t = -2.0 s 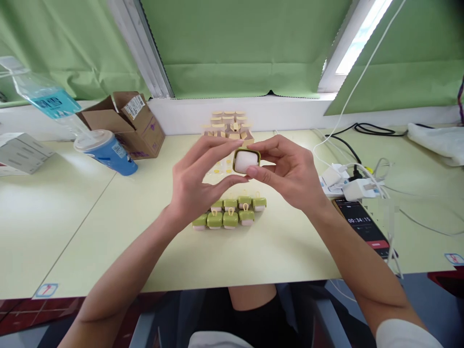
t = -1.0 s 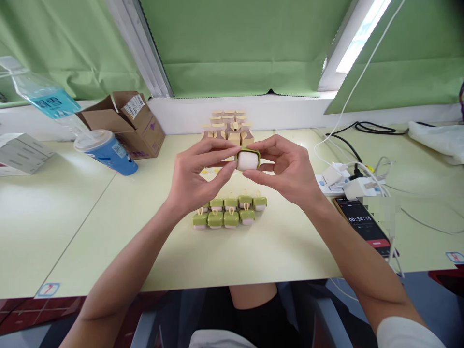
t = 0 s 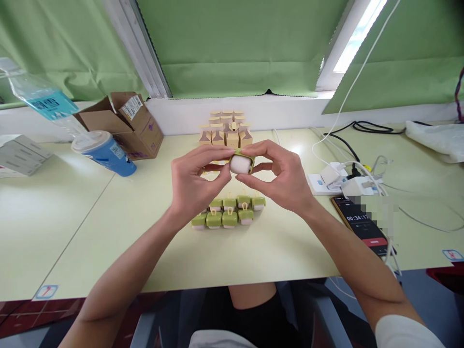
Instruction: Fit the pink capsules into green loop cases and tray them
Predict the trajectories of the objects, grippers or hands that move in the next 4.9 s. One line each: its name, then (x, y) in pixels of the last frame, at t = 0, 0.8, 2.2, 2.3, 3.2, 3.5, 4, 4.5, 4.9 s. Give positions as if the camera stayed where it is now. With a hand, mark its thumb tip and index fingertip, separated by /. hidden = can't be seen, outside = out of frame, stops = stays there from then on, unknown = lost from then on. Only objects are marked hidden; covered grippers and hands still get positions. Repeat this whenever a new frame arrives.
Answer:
green loop case with pink capsule: (241, 163) (245, 161) (277, 201) (273, 216) (262, 218) stops
green loop case with pink capsule: (258, 203) (258, 203) (258, 203) (258, 203) (258, 203) (258, 203) (261, 182) (237, 192) (232, 193)
clear plastic tray with yellow sticker: hidden hidden (203, 171) (203, 171) (203, 171) (203, 171) (196, 178) (223, 197) (225, 201)
left hand: (231, 162)/(239, 154) (236, 171)/(252, 151) (213, 214)/(216, 184) (211, 226)/(209, 191) (191, 182)/(189, 171) (200, 172)/(199, 168) (202, 176)/(195, 169) (231, 204)/(230, 182) (229, 204)/(228, 181)
right hand: (235, 178)/(241, 156) (240, 169)/(240, 151) (274, 211)/(274, 196) (272, 223)/(270, 211) (273, 183)/(270, 188) (256, 183)/(254, 182) (263, 183)/(260, 174) (241, 202)/(237, 184) (235, 211)/(239, 182)

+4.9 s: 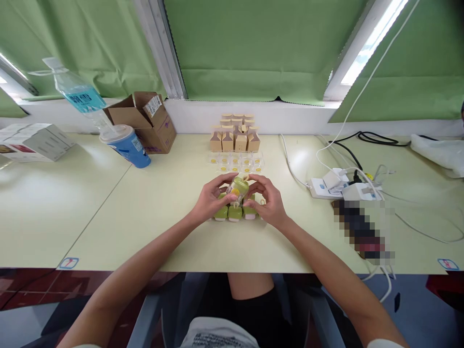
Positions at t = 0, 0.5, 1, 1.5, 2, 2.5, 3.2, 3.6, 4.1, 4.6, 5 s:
green loop case with pink capsule: (240, 187) (242, 190) (207, 167) (211, 166) stops
green loop case with pink capsule: (249, 198) (249, 198) (249, 198) (249, 198) (249, 198) (249, 198) (255, 178) (254, 155) (247, 159) (245, 158) (239, 151)
clear plastic tray with yellow sticker: (234, 192) (240, 193) (207, 171) (211, 170) stops
clear plastic tray with yellow sticker: (214, 160) (214, 160) hidden hidden hidden hidden (217, 154) (247, 166) (244, 165) (242, 163) (239, 156)
left hand: (237, 196)/(237, 177) (243, 205)/(237, 183) (215, 177)/(203, 165) (212, 176)/(205, 158) (213, 172)/(207, 157) (202, 161)/(210, 158) (224, 159)/(221, 149) (248, 174)/(248, 149) (248, 172)/(246, 147) (249, 166)/(245, 149) (241, 152)/(239, 148)
right hand: (241, 203)/(246, 177) (245, 198)/(242, 183) (262, 182)/(255, 174) (269, 177)/(260, 178) (266, 181)/(259, 183) (253, 188)/(250, 187) (254, 175)/(260, 174) (257, 146)/(264, 149) (250, 150)/(252, 153) (247, 150)/(245, 147) (235, 165)/(233, 144)

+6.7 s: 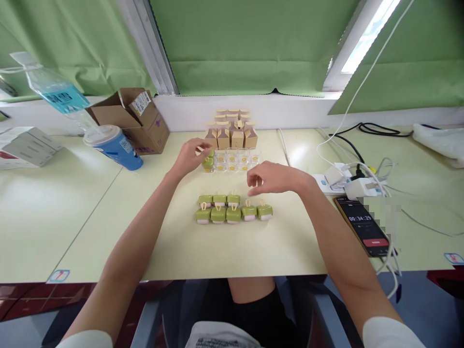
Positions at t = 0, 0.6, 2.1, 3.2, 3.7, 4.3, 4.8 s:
green loop case with pink capsule: (249, 213) (248, 206) (228, 176) (226, 177) (228, 177) (221, 145) (220, 143)
clear plastic tray with yellow sticker: (220, 167) (220, 167) (226, 181) (225, 181) (228, 182) (221, 150) (221, 147)
left hand: (212, 151)/(213, 149) (218, 169)/(222, 163) (229, 189)/(231, 169) (229, 189)/(231, 169) (229, 187)/(231, 167) (211, 166)/(200, 147) (209, 172)/(211, 156)
right hand: (249, 192)/(254, 188) (253, 200)/(257, 202) (232, 172)/(228, 176) (230, 175)/(228, 179) (228, 181)/(229, 179) (218, 151)/(218, 142) (218, 151)/(217, 142)

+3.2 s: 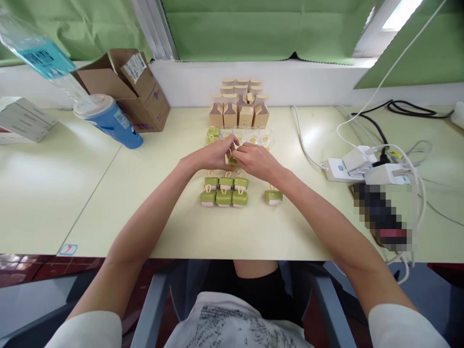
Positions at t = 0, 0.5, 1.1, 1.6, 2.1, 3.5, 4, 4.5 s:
green loop case with pink capsule: (273, 196) (273, 196) (273, 196) (273, 196) (273, 196) (273, 104) (258, 119) (245, 126)
green loop case with pink capsule: (232, 158) (235, 158) (227, 121) (227, 119) (226, 131) hidden hidden hidden
clear plastic tray with yellow sticker: (231, 162) (234, 163) (227, 127) (227, 124) (227, 135) hidden hidden hidden
clear plastic tray with yellow sticker: hidden hidden hidden hidden hidden (243, 133) (230, 134) (241, 131)
left hand: (235, 171)/(238, 149) (236, 169)/(238, 147) (216, 146)/(203, 124) (214, 152)/(215, 134) (214, 153)/(214, 132) (245, 145)/(243, 117) (248, 149)/(246, 116) (249, 139)/(240, 116)
right hand: (237, 156)/(234, 160) (234, 163)/(235, 160) (224, 128)/(223, 119) (224, 129)/(223, 117) (225, 135)/(223, 129) (281, 96)/(264, 102) (250, 136)/(252, 105) (236, 148)/(239, 117)

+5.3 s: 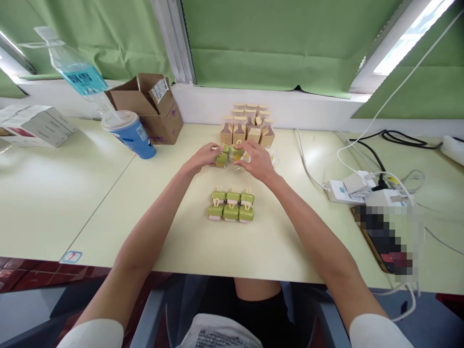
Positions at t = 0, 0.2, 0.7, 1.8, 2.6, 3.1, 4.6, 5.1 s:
green loop case with pink capsule: (247, 199) (247, 199) (247, 199) (256, 147) (248, 161) stops
green loop case with pink capsule: (233, 197) (233, 197) (233, 197) (233, 197) (233, 197) (233, 196) (251, 144) (251, 146)
left hand: (226, 145)/(222, 149) (227, 147)/(222, 150) (226, 150)/(223, 149) (236, 157)/(239, 147) (235, 154)/(237, 146) (232, 149)/(235, 148) (238, 170)/(229, 141) (239, 170)/(230, 145)
right hand: (233, 160)/(234, 149) (235, 166)/(229, 157) (233, 164)/(233, 142) (260, 140)/(258, 144) (251, 154)/(246, 157) (239, 196)/(237, 187) (246, 143)/(243, 135) (249, 147)/(245, 141)

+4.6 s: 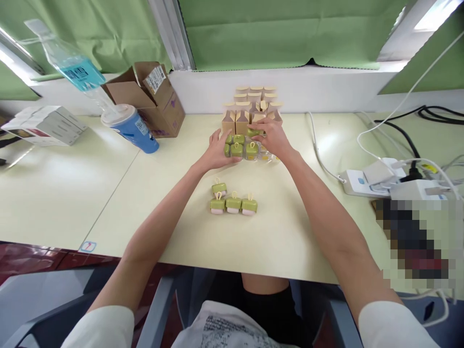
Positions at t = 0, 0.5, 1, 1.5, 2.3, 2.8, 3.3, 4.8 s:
green loop case with pink capsule: (255, 132) (255, 135) (252, 140) (253, 141) (249, 150) stops
green loop case with pink capsule: (249, 207) (249, 207) (249, 207) (249, 207) (249, 207) (288, 168) (290, 165) (265, 163)
clear plastic tray with yellow sticker: (265, 157) (265, 157) (265, 157) (265, 157) (267, 155) (267, 154) (269, 169) (265, 169)
left hand: (241, 161)/(231, 130) (243, 162)/(233, 135) (241, 160)/(232, 132) (238, 169)/(240, 130) (238, 153)/(240, 126) (266, 161)/(266, 162) (270, 181)/(277, 151) (224, 170)/(225, 152)
right hand: (250, 131)/(247, 123) (253, 136)/(249, 129) (250, 139)/(251, 138) (246, 149)/(244, 125) (250, 161)/(253, 155) (289, 172)/(282, 160) (297, 170)/(292, 154) (266, 169)/(258, 157)

